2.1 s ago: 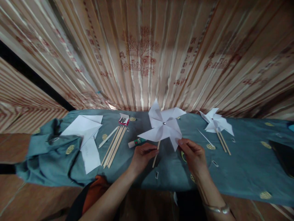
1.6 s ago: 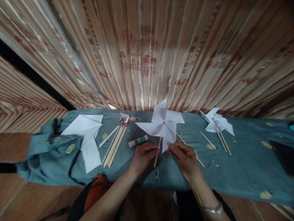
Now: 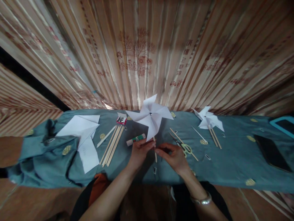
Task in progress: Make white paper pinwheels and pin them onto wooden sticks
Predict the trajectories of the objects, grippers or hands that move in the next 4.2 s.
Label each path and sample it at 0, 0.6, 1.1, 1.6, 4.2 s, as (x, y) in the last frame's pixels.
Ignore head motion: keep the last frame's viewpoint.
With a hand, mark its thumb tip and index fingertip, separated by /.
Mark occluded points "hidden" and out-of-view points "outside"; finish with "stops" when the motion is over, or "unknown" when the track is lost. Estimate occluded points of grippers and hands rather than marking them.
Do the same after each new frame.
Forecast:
white paper pinwheel on a wooden stick: (151, 116) (172, 114) (204, 116) (198, 118) (196, 119)
left hand: (156, 143)/(156, 140) (159, 149)/(156, 140) (156, 152)/(153, 145) (154, 155)/(152, 147) unknown
right hand: (156, 150)/(156, 150) (176, 151)/(175, 153) (208, 140)/(208, 141) (206, 140)/(208, 143) (91, 125)/(95, 126)

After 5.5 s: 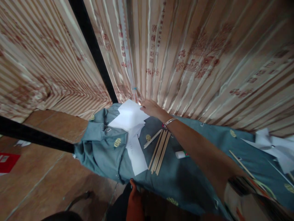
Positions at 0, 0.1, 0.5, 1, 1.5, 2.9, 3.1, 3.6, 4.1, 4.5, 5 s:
square white paper sheet: (133, 114) (139, 109) (227, 130) (230, 187) (224, 178) (222, 176) (221, 176) (220, 176) (221, 176) (222, 176) (222, 179)
right hand: (141, 109)/(142, 111) (149, 104)/(150, 108) (246, 142)/(237, 134) (246, 189)/(230, 178) (242, 190)/(233, 174) (236, 187)/(229, 179) (237, 188)/(228, 180) (235, 188)/(227, 180) (223, 186)/(227, 174) (244, 200)/(245, 181) (254, 207)/(250, 187)

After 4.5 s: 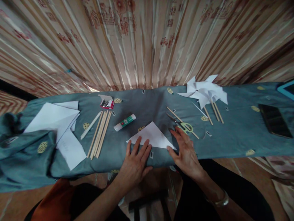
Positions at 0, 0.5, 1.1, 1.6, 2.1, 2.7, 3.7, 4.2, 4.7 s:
square white paper sheet: (151, 136) (150, 137) (150, 137) (150, 138) (156, 133) (159, 141) (150, 151) (147, 151) (149, 143)
left hand: (152, 165)/(152, 146) (146, 167)/(149, 147) (139, 168)/(138, 148) (138, 167)/(137, 148) (147, 148)/(140, 128) (145, 143)/(152, 138) (138, 165)/(144, 160) (136, 167)/(142, 163) (139, 160)/(147, 148)
right hand: (170, 145)/(171, 131) (176, 147)/(174, 134) (184, 143)/(177, 132) (163, 143)/(161, 135) (170, 144)/(167, 134) (169, 146)/(166, 137) (167, 156)/(163, 155) (163, 157)/(156, 157) (160, 146)/(159, 137)

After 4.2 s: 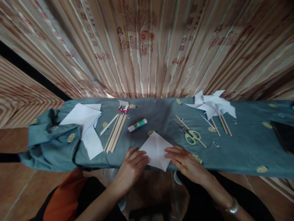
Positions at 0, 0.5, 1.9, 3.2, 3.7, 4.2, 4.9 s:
square white paper sheet: (156, 151) (158, 145) (155, 144) (156, 146) (156, 146) (156, 147) (152, 139)
left hand: (146, 164)/(151, 161) (149, 157)/(157, 147) (159, 172)/(160, 151) (159, 173)/(160, 152) (154, 171)/(158, 153) (130, 173)/(137, 158) (139, 149)/(136, 134)
right hand: (171, 159)/(164, 158) (168, 149)/(167, 141) (168, 147)/(164, 144) (179, 150)/(178, 143) (175, 157)/(166, 154) (178, 155)/(168, 150) (166, 144)/(159, 145)

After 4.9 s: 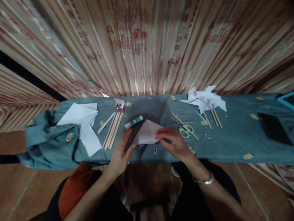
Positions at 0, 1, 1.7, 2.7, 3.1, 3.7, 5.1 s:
square white paper sheet: (148, 133) (141, 117) (150, 115) (145, 110) (149, 110) (150, 112) (152, 115)
green-handled scissors: (184, 128) (182, 127) (180, 124) (169, 143) (171, 141) (170, 143) (168, 141)
left hand: (135, 144)/(132, 130) (140, 128)/(137, 126) (140, 119)/(139, 119) (136, 115)/(134, 115) (140, 115)/(139, 115) (140, 117)/(139, 115) (141, 117)/(140, 116)
right hand: (160, 138)/(154, 139) (188, 127)/(186, 124) (182, 128)/(181, 124) (167, 150)/(161, 140) (169, 148)/(162, 139) (169, 148)/(162, 140) (165, 145)/(161, 139)

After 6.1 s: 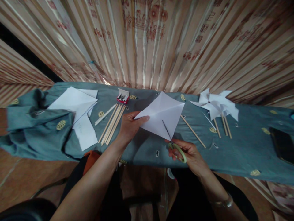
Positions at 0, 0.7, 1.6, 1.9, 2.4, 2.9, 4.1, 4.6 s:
square white paper sheet: (162, 115) (164, 117) (164, 117) (165, 117) (164, 117) (152, 110) (161, 123) (154, 113)
green-handled scissors: (173, 144) (173, 144) (173, 143) (173, 144) (173, 143) (179, 148) (185, 124) (178, 120)
left hand: (150, 118)/(149, 116) (151, 120)/(150, 118) (152, 121)/(151, 119) (153, 121)/(151, 119) (153, 121)/(151, 119) (143, 115)/(141, 112) (172, 147)/(168, 131) (163, 132)/(158, 124)
right hand: (172, 149)/(166, 146) (172, 148)/(168, 148) (171, 147)/(168, 148) (171, 147)/(168, 149) (170, 147)/(169, 150) (177, 155)/(170, 145) (175, 128)/(180, 120) (165, 125)/(172, 117)

